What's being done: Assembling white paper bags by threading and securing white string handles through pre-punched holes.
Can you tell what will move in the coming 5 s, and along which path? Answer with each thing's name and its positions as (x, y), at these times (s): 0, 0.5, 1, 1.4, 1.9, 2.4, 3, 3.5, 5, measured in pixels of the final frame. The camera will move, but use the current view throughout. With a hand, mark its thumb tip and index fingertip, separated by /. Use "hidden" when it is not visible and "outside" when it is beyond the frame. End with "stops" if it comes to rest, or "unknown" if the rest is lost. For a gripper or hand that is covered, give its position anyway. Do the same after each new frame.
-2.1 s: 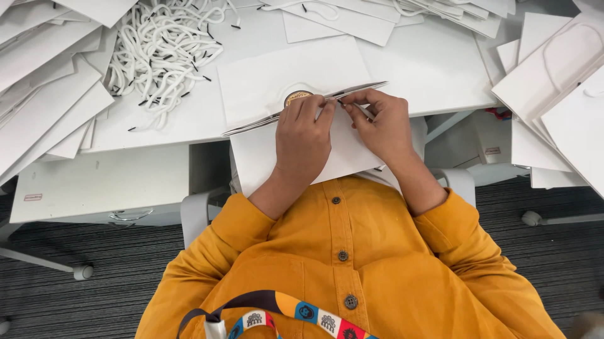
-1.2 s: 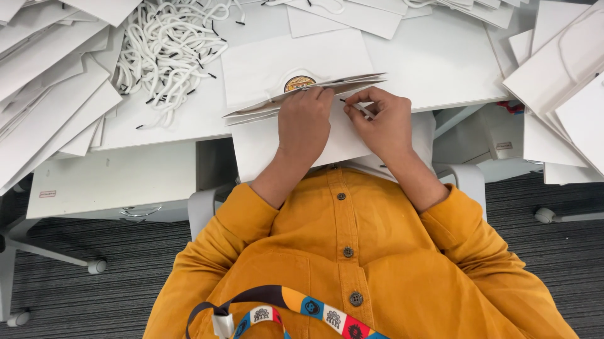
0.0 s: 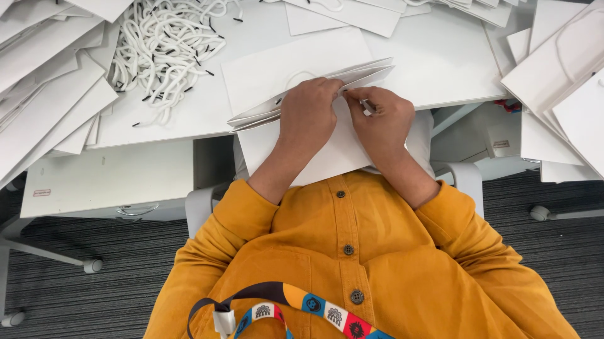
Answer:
white string handle with black tips: (368, 108) (366, 106) (362, 106) (363, 105) (364, 105) (363, 104) (361, 106) (361, 112) (376, 138)
left hand: (328, 98)/(340, 89) (328, 100)/(342, 89) (325, 102)/(334, 90) (324, 103)/(342, 80) (324, 105)/(333, 94) (321, 103)/(337, 85) (321, 102)/(329, 94) (324, 105)/(336, 88) (327, 96)/(329, 93)
right hand: (348, 94)/(351, 92) (346, 95)/(351, 89) (342, 95)/(350, 91) (344, 93)/(348, 89) (347, 96)/(352, 92) (345, 92)/(348, 90) (343, 97)/(348, 91) (339, 110)/(343, 98) (407, 175)/(393, 171)

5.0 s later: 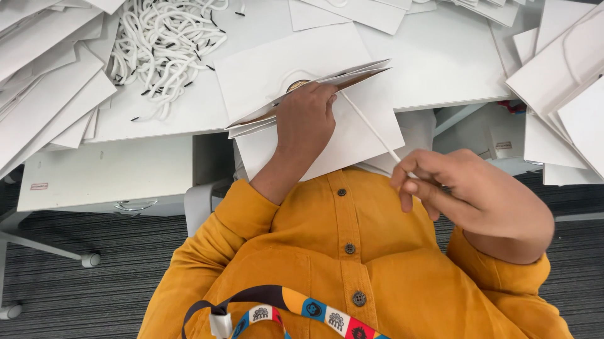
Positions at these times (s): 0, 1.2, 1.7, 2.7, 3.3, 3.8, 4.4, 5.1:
white paper bag with round logo: (310, 98) (300, 106) (289, 101) (280, 95) (283, 93) (297, 94) (318, 96) (326, 104)
white string handle with black tips: (382, 141) (344, 146) (338, 147) (331, 159) (331, 163) (342, 146) (358, 89) (365, 109)
left hand: (331, 97)/(333, 94) (267, 154)/(265, 144) (242, 122)/(244, 118) (247, 111)/(239, 104) (246, 108)/(240, 101) (255, 98)/(256, 99) (275, 110)/(279, 104) (282, 132)/(285, 128)
right hand: (413, 180)/(399, 176) (370, 174)/(355, 149) (343, 152)/(336, 144) (322, 115)/(326, 116) (318, 135)/(314, 128) (326, 110)/(327, 105) (309, 117)/(310, 111) (302, 130)/(300, 129)

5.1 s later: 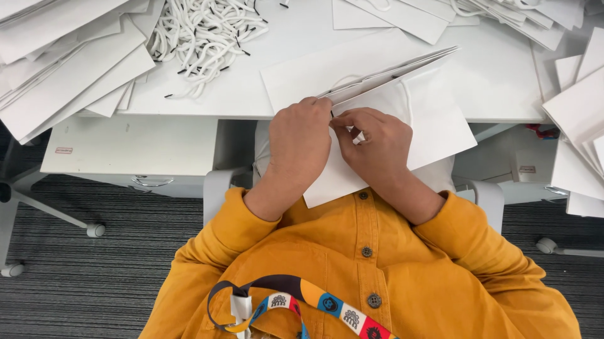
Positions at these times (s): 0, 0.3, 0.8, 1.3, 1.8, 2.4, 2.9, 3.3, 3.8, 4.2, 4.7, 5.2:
white paper bag with round logo: (366, 102) (368, 102) (366, 102) (358, 105) (356, 108) (356, 110) (356, 107) (358, 110) (353, 108) stops
white string handle with black tips: (408, 111) (409, 112) (407, 104) (374, 152) (374, 159) (370, 160) (359, 156) (368, 167) (401, 178) (418, 182) (402, 164) (360, 154)
left hand: (317, 123)/(321, 119) (318, 123)/(327, 112) (319, 122)/(335, 107) (322, 120)/(336, 113) (317, 123)/(332, 117) (319, 123)/(335, 115) (318, 125)/(336, 107) stops
right hand: (340, 123)/(339, 121) (338, 124)/(336, 124) (336, 117)/(349, 112) (346, 111)/(346, 109) (344, 111)/(343, 107) (352, 105)/(358, 107) (370, 160)/(372, 143) (380, 175)/(385, 173) (395, 190)/(405, 180) (413, 192)/(423, 178) (412, 187)/(420, 166) (361, 148)/(355, 121)

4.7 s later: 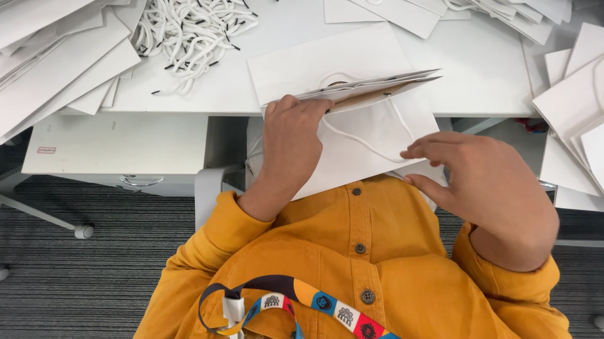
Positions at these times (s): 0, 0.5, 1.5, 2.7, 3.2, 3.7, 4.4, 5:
white paper bag with round logo: (345, 104) (343, 101) (343, 103) (349, 110) (336, 98) (367, 105) (368, 100) (401, 145)
white string handle with black tips: (396, 158) (354, 149) (374, 164) (381, 170) (373, 147) (409, 182) (479, 116) (470, 36)
left hand: (307, 123)/(329, 105) (310, 124)/(328, 101) (307, 126)/(328, 111) (295, 102)/(278, 92) (276, 109)/(239, 81) (300, 171)/(299, 144) (246, 154)/(260, 129) (300, 166)/(307, 142)
right hand: (407, 181)/(414, 160) (354, 143)/(348, 116) (391, 127)/(389, 103) (424, 173)/(444, 174) (413, 177)/(407, 136) (414, 152)/(402, 134) (420, 180)/(412, 146) (567, 129)/(503, 93)

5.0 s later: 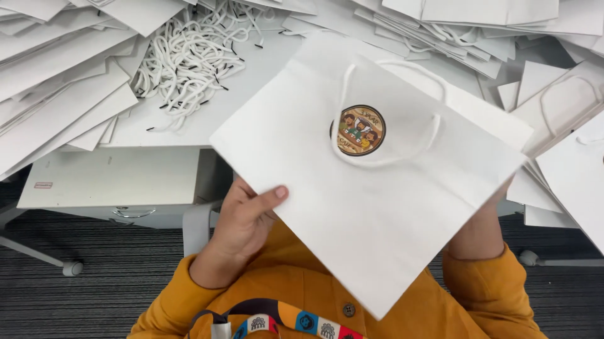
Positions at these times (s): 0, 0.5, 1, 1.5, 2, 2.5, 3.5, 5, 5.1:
white paper bag with round logo: (373, 165) (416, 148) (534, 28) (499, 5) stops
white string handle with black tips: (420, 69) (412, 9) hidden hidden hidden hidden hidden hidden hidden
left hand: (282, 188)/(289, 166) (281, 242)/(292, 199) (244, 193)/(241, 171) (215, 133)/(234, 126) (208, 95)/(225, 80) (218, 100)/(234, 92) (226, 185)/(229, 190) unknown
right hand: (515, 144)/(459, 114) (521, 128)/(487, 108) (570, 32)/(585, 6) (422, 128)/(403, 120) (424, 105)/(409, 100) (406, 127)/(401, 124) (433, 232)/(424, 225) (462, 120)/(486, 98) (455, 116)/(478, 93)

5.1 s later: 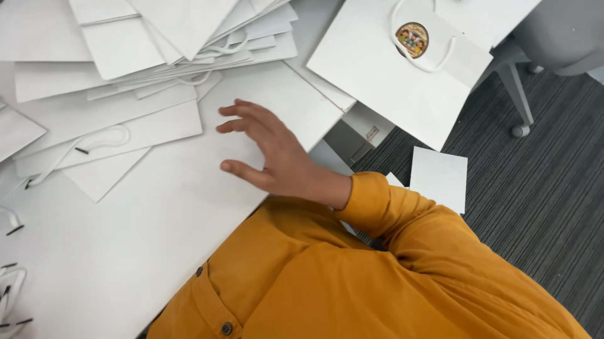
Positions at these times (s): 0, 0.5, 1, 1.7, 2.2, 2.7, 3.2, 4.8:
white paper bag with round logo and handles: (401, 61) (401, 61) (401, 61) (396, 10) (376, 6) (265, 136) (265, 136) hidden
white paper bag with round logo, no handles: hidden hidden outside (10, 229) (24, 277) (49, 246) (121, 174) outside
left hand: (107, 154)/(90, 138) (354, 148)/(362, 123) (480, 66)/(511, 30) (448, 95)/(447, 55) (355, 106)/(337, 71) (155, 117)/(146, 97) outside outside
right hand: (226, 161)/(225, 125) (212, 171)/(209, 145) outside outside outside (171, 198)/(159, 202) (187, 222)/(185, 193) unknown

